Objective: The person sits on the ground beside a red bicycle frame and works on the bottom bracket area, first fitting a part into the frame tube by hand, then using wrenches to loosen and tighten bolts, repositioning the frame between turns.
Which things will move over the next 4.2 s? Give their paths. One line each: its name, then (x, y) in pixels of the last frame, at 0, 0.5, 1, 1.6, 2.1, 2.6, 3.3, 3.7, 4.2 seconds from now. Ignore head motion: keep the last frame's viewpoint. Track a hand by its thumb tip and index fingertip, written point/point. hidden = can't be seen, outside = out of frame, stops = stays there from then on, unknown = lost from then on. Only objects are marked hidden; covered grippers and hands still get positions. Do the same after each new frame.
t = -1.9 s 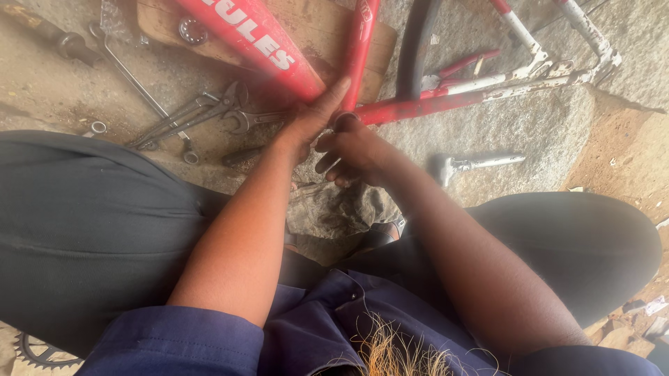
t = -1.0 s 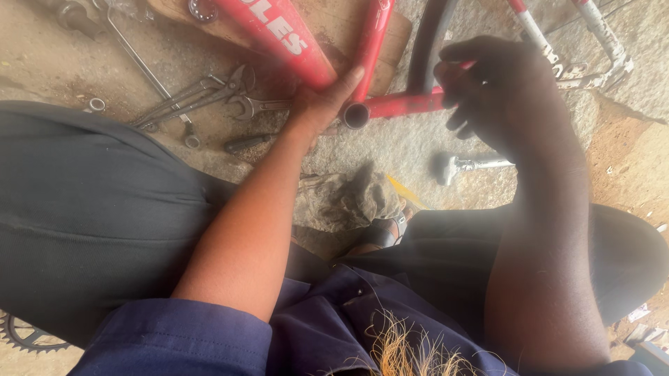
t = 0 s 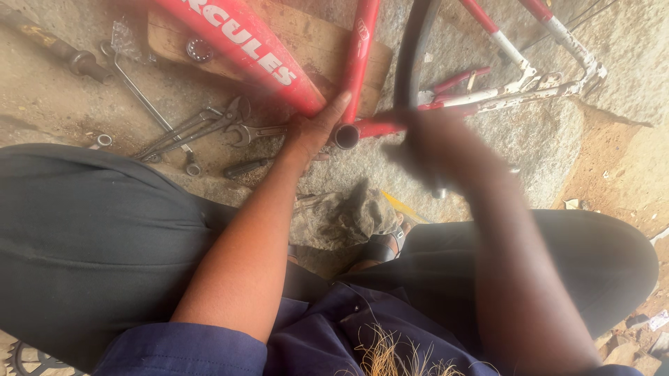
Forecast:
red Hercules bicycle frame: (286, 77) (229, 87) (183, 92) (202, 83) (234, 79) (230, 76) (225, 70) (220, 65) (214, 51)
left hand: (347, 99)/(340, 113) (276, 108)/(278, 121) (220, 115)/(233, 126) (249, 107)/(254, 113) (287, 101)/(290, 110) (282, 97)/(290, 108) (285, 89)/(286, 103) (277, 92)/(259, 122) (263, 57)/(304, 98)
right hand: (390, 149)/(376, 125) (303, 165)/(305, 167) (253, 168)/(260, 171) (302, 96)/(307, 80) (340, 111)/(342, 99) (334, 106)/(334, 96) (335, 86)/(340, 81) (338, 76)/(346, 70) (372, 114)/(381, 103)

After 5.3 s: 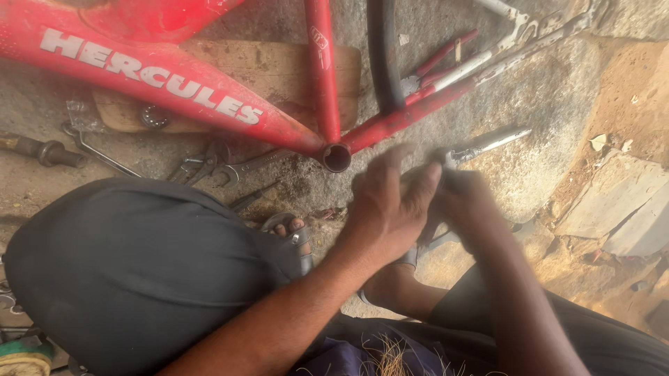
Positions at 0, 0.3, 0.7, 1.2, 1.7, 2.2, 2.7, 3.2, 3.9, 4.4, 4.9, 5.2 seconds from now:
dirty grey rag: (431, 193) (432, 172) (446, 199) (479, 213) (452, 243) (462, 244) (472, 245) (481, 246) (468, 237) (479, 253) (477, 231) (481, 246)
left hand: (438, 165)/(421, 144) (439, 199)/(431, 176) outside/(536, 289) outside/(487, 296) (507, 364)/(488, 289) (447, 282)/(443, 276) (437, 234)/(429, 242) (563, 352)/(553, 318) (525, 316)/(528, 280) (525, 313)/(555, 293) (525, 291)/(521, 266) (522, 306)/(531, 248)
right hand: (418, 182)/(408, 188) (444, 202)/(448, 176) (512, 219)/(493, 219) (507, 266)/(536, 264) (541, 346)/(475, 297) (433, 371)/(464, 356) outside/(440, 354) (573, 299)/(509, 282) (542, 310)/(534, 275) (555, 334)/(517, 285) (510, 337)/(514, 291) (560, 311)/(526, 274)

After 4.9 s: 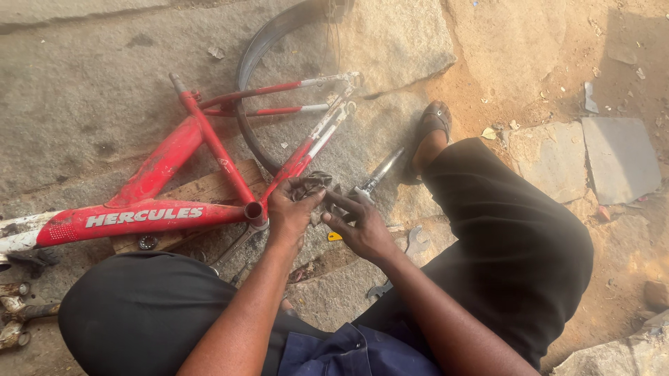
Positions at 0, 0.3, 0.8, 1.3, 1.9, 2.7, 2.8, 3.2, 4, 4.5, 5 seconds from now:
dirty grey rag: (317, 190) (344, 204) (385, 187) hidden hidden (339, 250) stops
steel bottom bracket spindle: hidden hidden outside outside (158, 346) (261, 152) (280, 154) (268, 132) (251, 183) (252, 189) hidden
left hand: (323, 189)/(314, 179) (350, 207)/(330, 172) (378, 199)/(350, 169) (56, 303)/(41, 297) (157, 351)/(153, 339) (277, 171)/(271, 163) (292, 174)/(280, 168) (204, 96)/(197, 92) (183, 85)/(188, 93) (178, 86)/(186, 98) (189, 91)/(191, 97)
right hand: (325, 218)/(327, 197) (355, 189)/(350, 192) (391, 176)/(395, 174) (359, 210)/(357, 199) (362, 215)/(360, 208) (253, 141)/(262, 130) (264, 131)/(280, 122) (272, 95)/(287, 96) (253, 179)/(252, 165) (252, 188)/(250, 177) (259, 190)/(251, 191)

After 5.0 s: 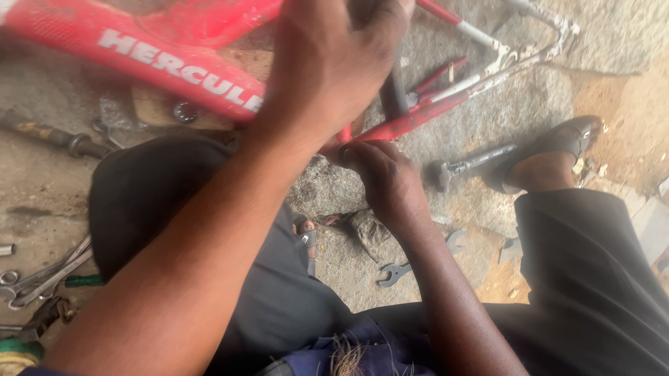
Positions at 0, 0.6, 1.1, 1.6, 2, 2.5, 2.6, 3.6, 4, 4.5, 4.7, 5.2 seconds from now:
red Hercules bicycle frame: (225, 86) (225, 86) (225, 86) (225, 86) (225, 86) (225, 86) (225, 86) (238, 135) (238, 115) stops
left hand: (397, 1)/(384, 3) (63, 111)/(63, 102) outside (33, 277)/(21, 273) (83, 259)/(71, 256) (241, 122)/(204, 98) (235, 111)/(203, 88) (370, 127)/(386, 82) (379, 100)/(368, 64) (392, 100)/(379, 77) (395, 104)/(380, 77) (390, 110)/(374, 88)
right hand: (356, 163)/(345, 155) (382, 136)/(388, 130) (389, 128)/(404, 124) (409, 127)/(411, 106) (445, 194)/(452, 178) (443, 227)/(450, 214) (428, 231)/(438, 219) (395, 187)/(398, 164) (356, 187)/(358, 172) (357, 192)/(358, 189) (356, 194)/(359, 180) (359, 187)/(367, 179)

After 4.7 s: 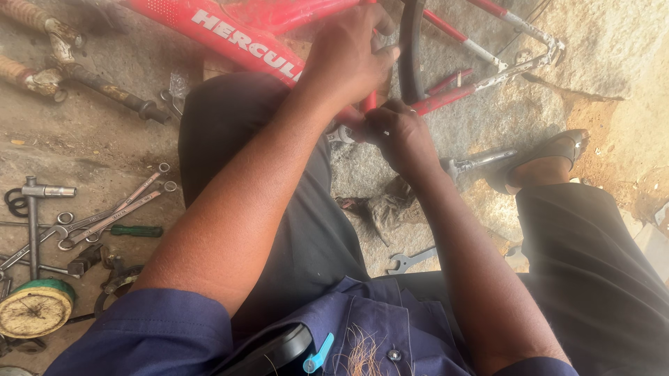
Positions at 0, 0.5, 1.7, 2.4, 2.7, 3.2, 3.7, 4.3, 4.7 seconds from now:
left hand: (395, 52)/(384, 30) (390, 57)/(379, 38) (385, 60)/(375, 43) (388, 63)/(377, 47) (386, 64)/(375, 48) stops
right hand: (360, 133)/(364, 123) (363, 133)/(370, 128) (365, 135)/(365, 132) (362, 132)/(380, 131) (364, 128)/(380, 132) (361, 135)/(373, 130) (367, 133)/(365, 131) stops

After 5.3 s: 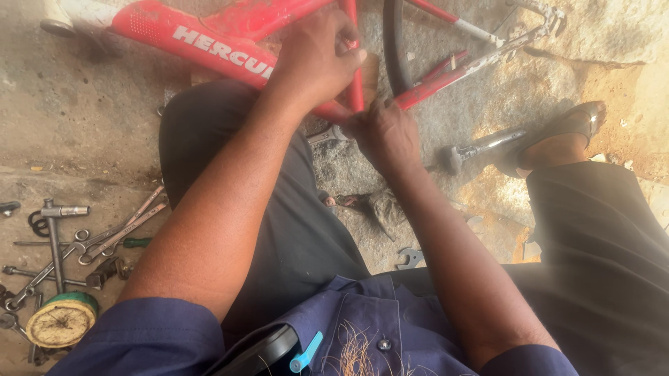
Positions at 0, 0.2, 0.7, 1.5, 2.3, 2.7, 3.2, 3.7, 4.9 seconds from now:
red Hercules bicycle frame: (254, 66) (253, 64) (253, 64) (252, 56) (247, 26) (249, 27) (247, 25) (248, 30) (245, 31)
left hand: (361, 53)/(349, 40) (361, 53)/(350, 37) (359, 56)/(347, 41) (372, 49)/(356, 33) (376, 45)/(362, 24) (376, 43)/(362, 23) (377, 42)/(364, 23) (378, 43)/(363, 25) (372, 48)/(360, 32)
right hand: (356, 124)/(366, 125) (354, 124)/(355, 116) (355, 127)/(359, 126) (346, 114)/(365, 96) (358, 106)/(371, 97) (357, 106)/(372, 99) (350, 100)/(381, 99) (346, 104)/(378, 104) (349, 104)/(365, 91)

